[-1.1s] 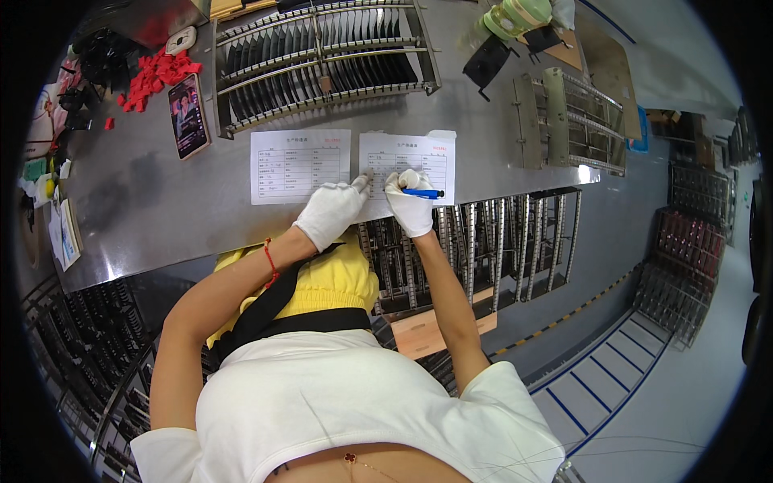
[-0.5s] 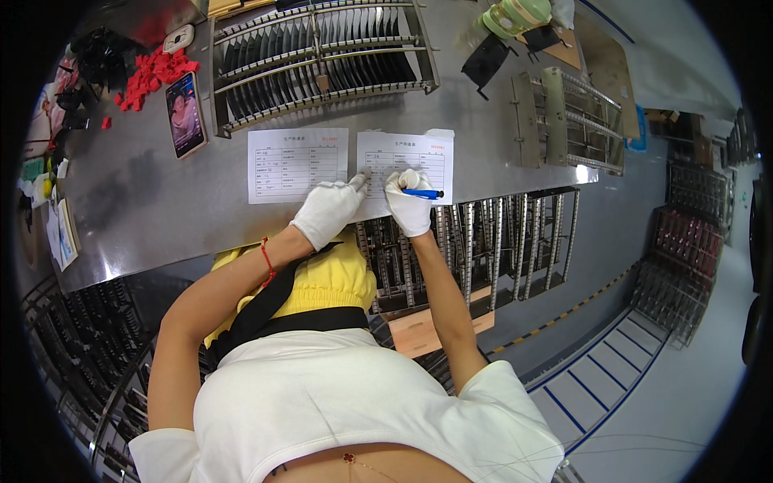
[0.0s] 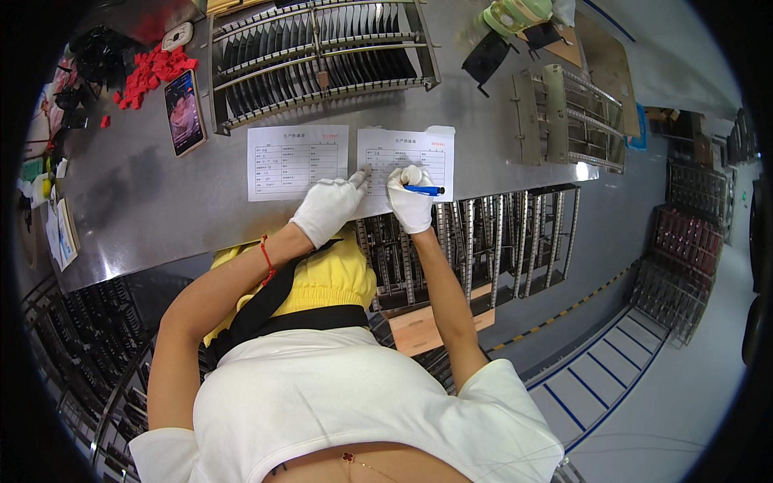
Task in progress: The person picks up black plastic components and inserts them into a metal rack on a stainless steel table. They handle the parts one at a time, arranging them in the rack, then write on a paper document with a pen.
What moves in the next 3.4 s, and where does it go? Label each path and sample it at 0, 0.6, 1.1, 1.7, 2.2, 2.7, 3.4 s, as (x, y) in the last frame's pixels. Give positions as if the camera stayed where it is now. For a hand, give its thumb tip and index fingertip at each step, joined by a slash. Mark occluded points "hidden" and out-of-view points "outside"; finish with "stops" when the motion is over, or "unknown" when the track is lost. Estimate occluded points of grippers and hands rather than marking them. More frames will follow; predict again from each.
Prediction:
single white paper form: (297, 163) (298, 162) (304, 183) (255, 171) (146, 137) (178, 206) (247, 152)
white pad of forms: (405, 164) (463, 128) (484, 126) stops
blue pen: (420, 190) (475, 169) (481, 124) stops
left hand: (349, 199)/(358, 183) (288, 178)/(280, 153) (280, 180)/(265, 167) (220, 161)/(202, 117) (104, 158)/(118, 132) (133, 174)/(160, 150) (189, 141)/(210, 133)
right hand: (394, 176)/(402, 185) (469, 136)/(472, 128) (326, 149)/(334, 121) (242, 170)/(256, 125) (129, 124)/(146, 99) (182, 153)/(159, 160) (279, 135)/(259, 125)

